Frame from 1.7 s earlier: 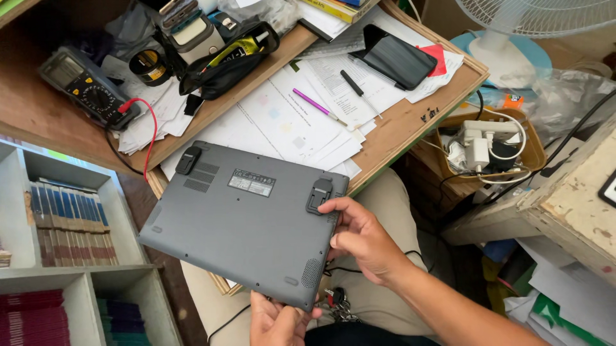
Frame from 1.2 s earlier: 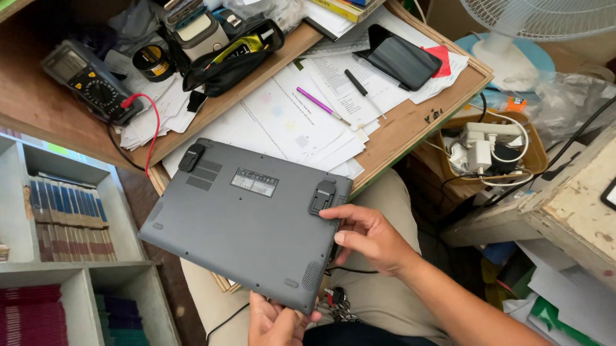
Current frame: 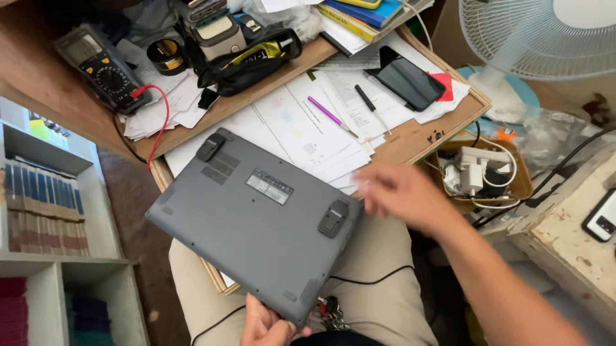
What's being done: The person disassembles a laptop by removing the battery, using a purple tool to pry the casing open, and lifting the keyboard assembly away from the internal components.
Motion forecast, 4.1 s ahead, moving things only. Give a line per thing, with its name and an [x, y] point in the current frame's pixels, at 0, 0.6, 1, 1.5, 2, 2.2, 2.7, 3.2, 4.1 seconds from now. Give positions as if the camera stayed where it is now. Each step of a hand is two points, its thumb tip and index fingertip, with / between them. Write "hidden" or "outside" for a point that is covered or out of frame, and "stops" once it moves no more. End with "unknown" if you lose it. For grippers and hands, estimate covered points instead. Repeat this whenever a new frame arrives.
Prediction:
dark gray laptop: [256, 221] [262, 226] [253, 229] [285, 214] [280, 203] [275, 202] [271, 199] [264, 196] [261, 196]
purple pry tool: [333, 117] [325, 114] [315, 174] [356, 169] [341, 170] [344, 159] [351, 153] [406, 186] [343, 201]
left hand: [294, 327]/[278, 278] [278, 340]/[265, 284] [277, 342]/[259, 281] [266, 323]/[273, 255] [264, 309]/[268, 264] [251, 312]/[253, 263] [242, 300]/[215, 257] [231, 294]/[210, 250] [233, 296]/[211, 252]
right hand: [361, 188]/[350, 185] [349, 123]/[338, 114] [323, 182]/[324, 196] [361, 184]/[354, 197] [345, 182]/[342, 190] [349, 175]/[341, 180] [358, 169]/[348, 168] [397, 203]/[390, 190] [323, 241]/[315, 227]

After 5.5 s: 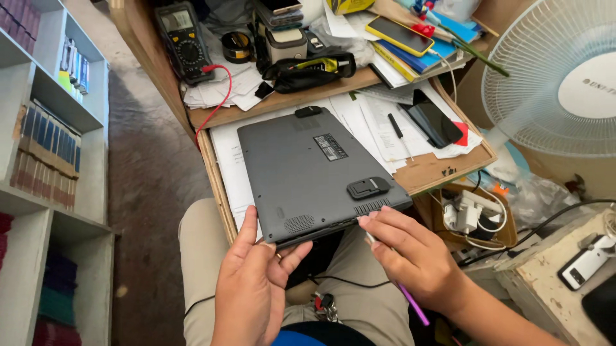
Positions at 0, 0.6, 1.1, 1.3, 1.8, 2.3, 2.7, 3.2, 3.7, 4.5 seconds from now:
dark gray laptop: [316, 173] [307, 173] [306, 173] [305, 173] [304, 174] [307, 170] [305, 171] [306, 174] [308, 175] [304, 179]
purple pry tool: [395, 277] [456, 199] [418, 191] [414, 191] [385, 199] [395, 274] [474, 200] [425, 186] [418, 246] [453, 260]
left hand: [273, 245]/[253, 211] [265, 248]/[248, 214] [262, 246]/[245, 212] [262, 246]/[246, 211] [261, 248]/[245, 214] [257, 244]/[242, 210] [251, 244]/[241, 210] [252, 246]/[243, 211] [254, 247]/[245, 214] [226, 244]/[236, 210]
right hand: [373, 251]/[377, 247] [399, 219]/[409, 201] [380, 212]/[373, 208] [379, 212]/[371, 209] [372, 219]/[364, 217] [373, 241]/[371, 237] [408, 213]/[414, 193] [394, 207]/[385, 202] [398, 225]/[384, 216] [412, 240]/[420, 234]

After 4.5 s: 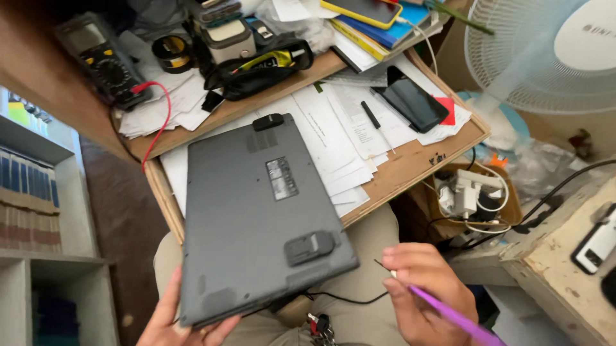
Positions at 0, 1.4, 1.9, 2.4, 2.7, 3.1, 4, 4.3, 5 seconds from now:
dark gray laptop: [258, 213] [248, 220] [265, 221] [250, 213] [249, 214] [254, 216] [254, 217] [252, 216] [245, 210]
purple pry tool: [438, 306] [356, 178] [319, 160] stops
left hand: [162, 326]/[180, 269] [184, 315]/[174, 289] [225, 335]/[202, 296] [236, 338]/[224, 287] [241, 336]/[229, 281] [240, 334]/[228, 286] [231, 337]/[217, 289] [236, 334]/[225, 287] [280, 337]/[248, 255]
right hand: [387, 281]/[395, 275] [354, 213]/[349, 202] [324, 202]/[325, 186] [308, 258]/[303, 233] [291, 266]/[287, 228] [281, 203]/[279, 174] [291, 203]/[285, 178] [261, 272]/[260, 241] [302, 327]/[269, 283]

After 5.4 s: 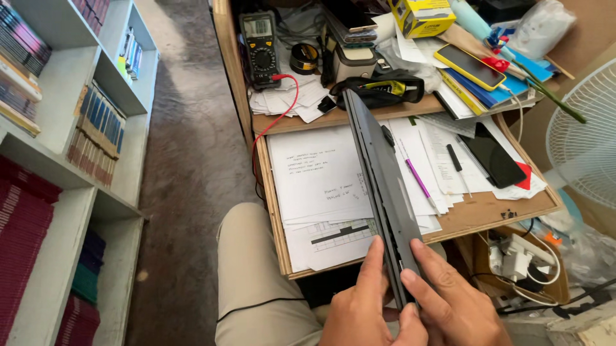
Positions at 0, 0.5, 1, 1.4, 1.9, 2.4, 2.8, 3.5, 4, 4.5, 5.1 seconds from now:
dark gray laptop: [383, 197] [389, 198] [390, 213] [397, 214] [397, 215] [385, 222] [365, 220] [345, 216] [356, 217] [356, 217] [325, 168]
purple pry tool: [421, 185] [421, 185] [421, 185] [421, 185] [421, 185] [421, 185] [403, 184] [469, 262] [455, 262] [453, 258] [411, 234]
left hand: [409, 315]/[376, 237] [396, 231]/[391, 203] [363, 221]/[371, 206] [375, 223]/[390, 210] [377, 230]/[391, 218] [351, 247]/[371, 224] [335, 253]/[351, 226] [355, 261]/[342, 239] [327, 249]/[323, 238] [270, 234]/[253, 201] [239, 209]/[229, 152]
right hand: [417, 310]/[407, 275] [427, 314]/[410, 282] [410, 322]/[413, 289] [441, 326]/[439, 292] [443, 327]/[440, 297] [460, 228]/[446, 220] [408, 184]/[412, 191] [447, 241]/[435, 220] [441, 229]/[424, 214] [444, 230]/[444, 217] [400, 211]/[402, 196]

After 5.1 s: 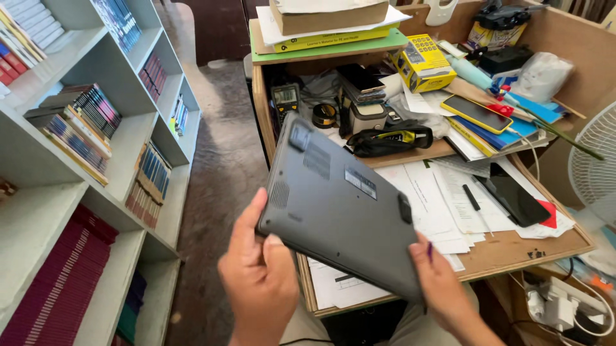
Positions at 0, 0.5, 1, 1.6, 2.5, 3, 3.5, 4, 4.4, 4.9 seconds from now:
dark gray laptop: [342, 207] [371, 187] [421, 199] [395, 183] [380, 151] [371, 158] [372, 161] [374, 159] [381, 160] [386, 165]
purple pry tool: [429, 269] [403, 289] [388, 267] [404, 269] [537, 107] [351, 107] [366, 102] [410, 98] [433, 91] [496, 78]
left hand: [271, 240]/[264, 195] [321, 197]/[345, 154] [345, 197]/[396, 174] [312, 172]/[339, 154] [308, 137]/[317, 130] [305, 137]/[313, 132] [305, 140]/[314, 132] [306, 143]/[315, 137] [308, 150]/[315, 143] [310, 158]/[310, 154]
right hand: [415, 246]/[418, 233] [395, 251]/[394, 256] [389, 238]/[371, 239] [395, 239]/[376, 238] [581, 113]/[544, 124] [384, 108]/[401, 116] [388, 105]/[397, 106] [444, 89]/[453, 99] [450, 106]/[472, 101] [477, 115]/[491, 124]

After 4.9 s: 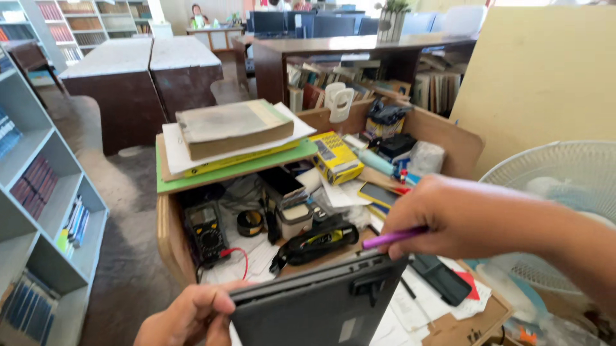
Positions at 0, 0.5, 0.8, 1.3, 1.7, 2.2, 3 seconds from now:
dark gray laptop: [318, 309] [316, 303] [317, 304] [313, 299] [313, 296] [343, 304] [350, 305]
purple pry tool: [397, 236] [386, 250] [368, 252] [354, 250] [351, 239] [358, 232] [404, 237]
left hand: [230, 319]/[229, 318] [225, 326]/[221, 323] [225, 322]/[226, 321] [227, 315]/[228, 310] [217, 319]/[240, 306] [318, 288]/[285, 267] [325, 281]/[286, 298]
right hand: [390, 256]/[404, 264] [393, 260]/[403, 261] [380, 266]/[393, 260] [374, 256]/[384, 246] [368, 248]/[379, 242] [365, 248]/[380, 243] [397, 259]/[397, 260]

